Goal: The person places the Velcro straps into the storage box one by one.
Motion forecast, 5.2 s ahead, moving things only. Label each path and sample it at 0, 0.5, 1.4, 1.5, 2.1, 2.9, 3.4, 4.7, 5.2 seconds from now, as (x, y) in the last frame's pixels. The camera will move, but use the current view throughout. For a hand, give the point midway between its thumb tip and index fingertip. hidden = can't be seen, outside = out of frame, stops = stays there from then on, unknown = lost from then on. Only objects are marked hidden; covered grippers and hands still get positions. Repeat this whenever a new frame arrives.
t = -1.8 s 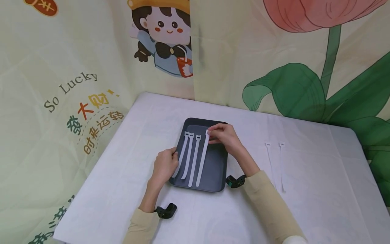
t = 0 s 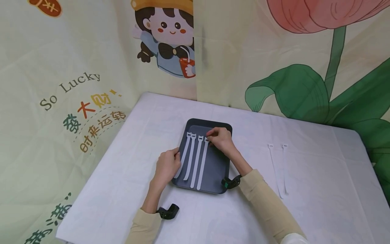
right hand: (197, 136) (201, 133) (230, 135) (235, 136) (260, 133) (260, 138) (260, 141) (255, 145) (248, 143)

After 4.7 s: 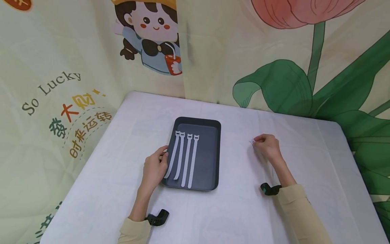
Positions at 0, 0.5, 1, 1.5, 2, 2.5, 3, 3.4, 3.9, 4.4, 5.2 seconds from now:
white Velcro strap: (260, 161) (256, 162) (245, 161) (235, 160) (226, 158) (213, 153) (204, 155) (200, 160) stops
right hand: (244, 142) (237, 140) (230, 136) (223, 133) (218, 128) (207, 125) (197, 128) (194, 133) (194, 133) (194, 132) (193, 136)

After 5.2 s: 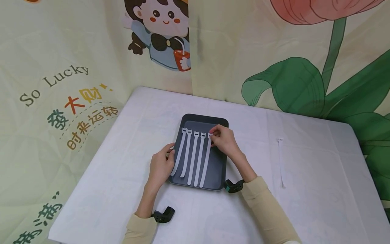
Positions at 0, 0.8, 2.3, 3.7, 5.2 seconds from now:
white Velcro strap: (281, 163) (281, 163) hidden (282, 163) (260, 164)
right hand: (200, 134) (200, 135) (246, 132) (271, 137) (250, 135)

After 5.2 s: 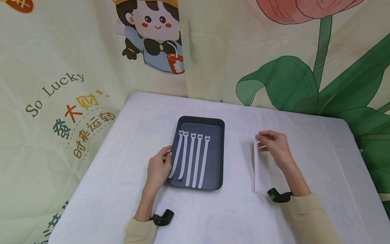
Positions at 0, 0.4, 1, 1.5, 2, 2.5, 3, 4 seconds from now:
white Velcro strap: (256, 163) (245, 163) (229, 158) (216, 155) (210, 155) (210, 159) (212, 158) (214, 163)
right hand: (245, 134) (235, 134) (221, 128) (209, 127) (203, 128) (201, 133) (203, 134) (201, 137)

